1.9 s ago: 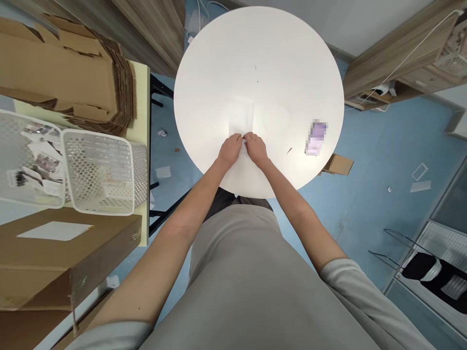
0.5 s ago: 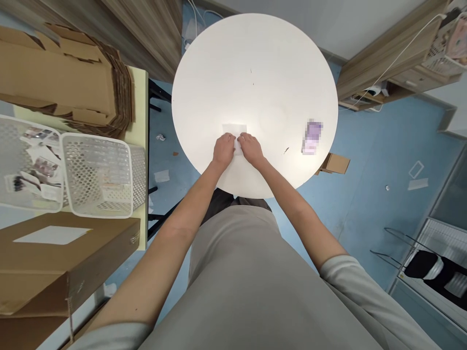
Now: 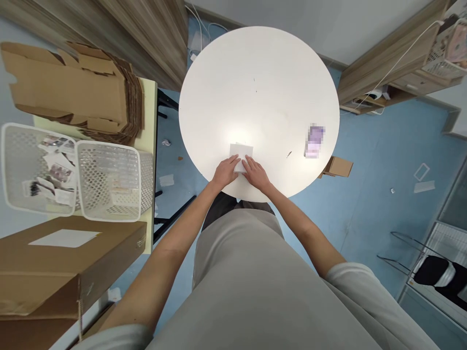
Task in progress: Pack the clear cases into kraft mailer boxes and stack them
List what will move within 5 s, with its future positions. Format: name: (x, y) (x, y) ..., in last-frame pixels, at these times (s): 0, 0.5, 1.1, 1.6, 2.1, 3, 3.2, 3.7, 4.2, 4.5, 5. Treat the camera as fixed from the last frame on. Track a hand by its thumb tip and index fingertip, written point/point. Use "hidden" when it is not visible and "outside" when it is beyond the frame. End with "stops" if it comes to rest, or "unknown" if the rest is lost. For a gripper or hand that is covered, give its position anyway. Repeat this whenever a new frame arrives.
white foam-wrapped case: (241, 157) (236, 150) (238, 151) (232, 147) (207, 124) (204, 128) stops
kraft mailer box: (66, 89) (66, 89) (66, 89) (66, 89) (66, 89) (66, 89) (68, 91) (64, 89) (65, 91) (60, 91) (24, 36)
left hand: (237, 173)/(242, 159) (235, 153)/(234, 151) (235, 162)/(230, 159) (226, 152)/(225, 143) (200, 131)/(202, 121) (131, 119)/(126, 117) (133, 117)/(125, 119) (123, 118)/(128, 121) (116, 119)/(124, 121) (114, 119)/(123, 122) (14, 81)/(30, 77)
right hand: (243, 172)/(241, 160) (244, 147)/(243, 144) (248, 146)/(243, 145) (238, 153)/(238, 153) (214, 133)/(215, 133) (144, 137)/(146, 127) (135, 134)/(133, 122) (130, 129)/(126, 119) (134, 134)/(129, 120) (137, 133)/(136, 124) (128, 136)/(124, 120)

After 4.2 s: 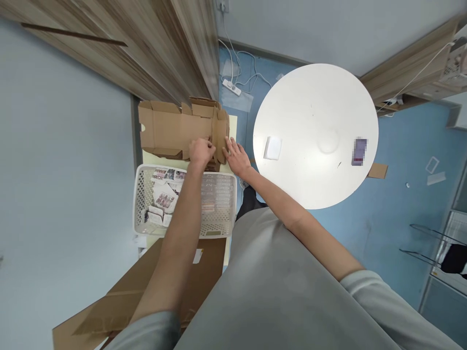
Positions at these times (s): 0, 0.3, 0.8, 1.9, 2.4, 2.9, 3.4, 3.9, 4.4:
kraft mailer box: (180, 130) (180, 131) (198, 101) (312, 152) (311, 152) (311, 151) (312, 151) (312, 160) (311, 160)
left hand: (213, 148)/(213, 148) (214, 148)/(215, 149) (203, 135)/(200, 129) (299, 177)/(297, 174) (291, 176)/(292, 172) (291, 177)/(293, 169) (293, 173)/(295, 169) (288, 171)/(290, 155) (290, 169)/(285, 154)
right hand: (227, 158)/(220, 147) (226, 157)/(220, 150) (224, 161)/(217, 147) (311, 177)/(311, 166) (314, 176)/(320, 164) (315, 160)/(322, 150) (309, 163)/(321, 144) (305, 184)/(317, 162) (307, 183)/(314, 163)

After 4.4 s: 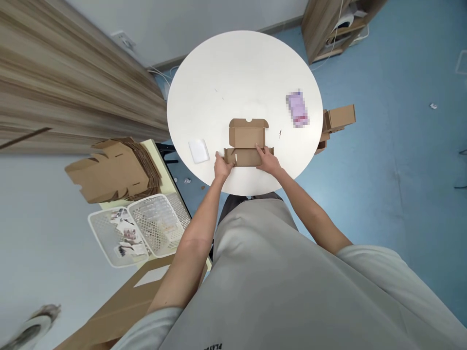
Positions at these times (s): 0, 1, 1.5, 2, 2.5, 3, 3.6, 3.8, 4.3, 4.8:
white foam-wrapped case: (198, 151) (198, 151) (198, 151) (198, 151) (198, 151) (198, 151) (198, 151) (198, 150) (221, 165) (249, 163)
left hand: (233, 162)/(222, 149) (237, 160)/(235, 160) (237, 162)/(235, 159) (241, 155)/(236, 155) (243, 153)/(238, 154) (240, 156)/(238, 156) (206, 153)/(192, 150) (207, 155)/(192, 151) (221, 167)/(215, 154) (245, 161)/(243, 163)
right hand: (258, 168)/(256, 144) (257, 170)/(254, 143) (253, 170)/(255, 145) (274, 158)/(273, 160) (262, 156)/(264, 159) (267, 158)/(265, 161) (271, 162)/(273, 165) (273, 169)/(274, 172) (251, 169)/(257, 156) (254, 158)/(256, 159)

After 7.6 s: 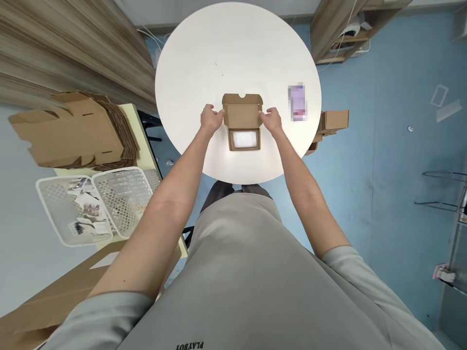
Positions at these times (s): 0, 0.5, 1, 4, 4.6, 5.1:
kraft mailer box: (243, 123) (243, 128) (243, 134) (246, 149) (245, 149) (244, 152)

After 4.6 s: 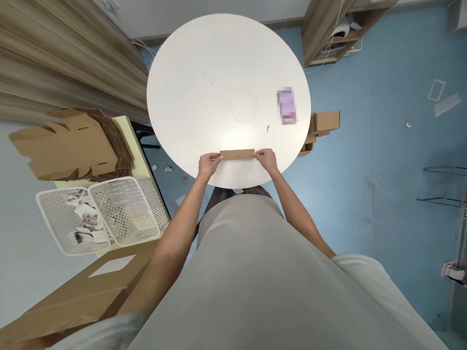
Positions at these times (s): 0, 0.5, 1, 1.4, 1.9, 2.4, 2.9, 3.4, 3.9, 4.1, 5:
kraft mailer box: (237, 155) (237, 158) (270, 174) (302, 161) (335, 127) (327, 118) (324, 118) (323, 118) (321, 121) (325, 118) (331, 121)
left hand: (223, 157)/(221, 156) (222, 159)/(222, 161) (257, 174)/(257, 179) (287, 169)/(284, 165) (320, 135)/(318, 130) (316, 127)/(313, 121) (314, 128)/(310, 124) (312, 129)/(308, 125) (309, 131)/(307, 127) (313, 130)/(308, 123) (259, 169)/(258, 166)
right hand: (254, 153)/(253, 158) (253, 153)/(253, 161) (286, 164)/(288, 176) (324, 165)/(318, 166) (353, 131)/(344, 136) (343, 119)/(336, 125) (340, 118)/(333, 125) (339, 118)/(333, 124) (337, 121)/(333, 127) (340, 120)/(336, 123) (281, 150)/(276, 145)

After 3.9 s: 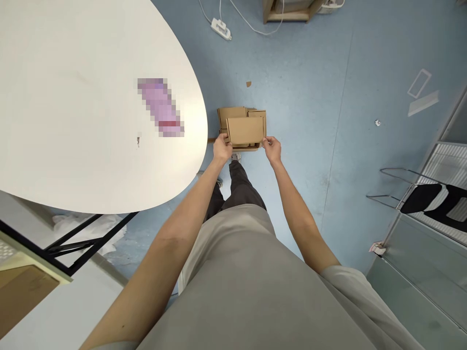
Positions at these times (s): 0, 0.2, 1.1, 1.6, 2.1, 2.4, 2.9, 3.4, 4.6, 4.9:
kraft mailer box: (245, 130) (247, 128) (238, 143) (238, 143) hidden hidden hidden hidden hidden hidden
left hand: (231, 142)/(230, 134) (230, 143)/(227, 132) (84, 228)/(79, 226) outside outside outside outside outside outside outside
right hand: (261, 135)/(262, 139) (264, 134)/(265, 135) (101, 211)/(110, 194) outside outside outside outside outside outside outside

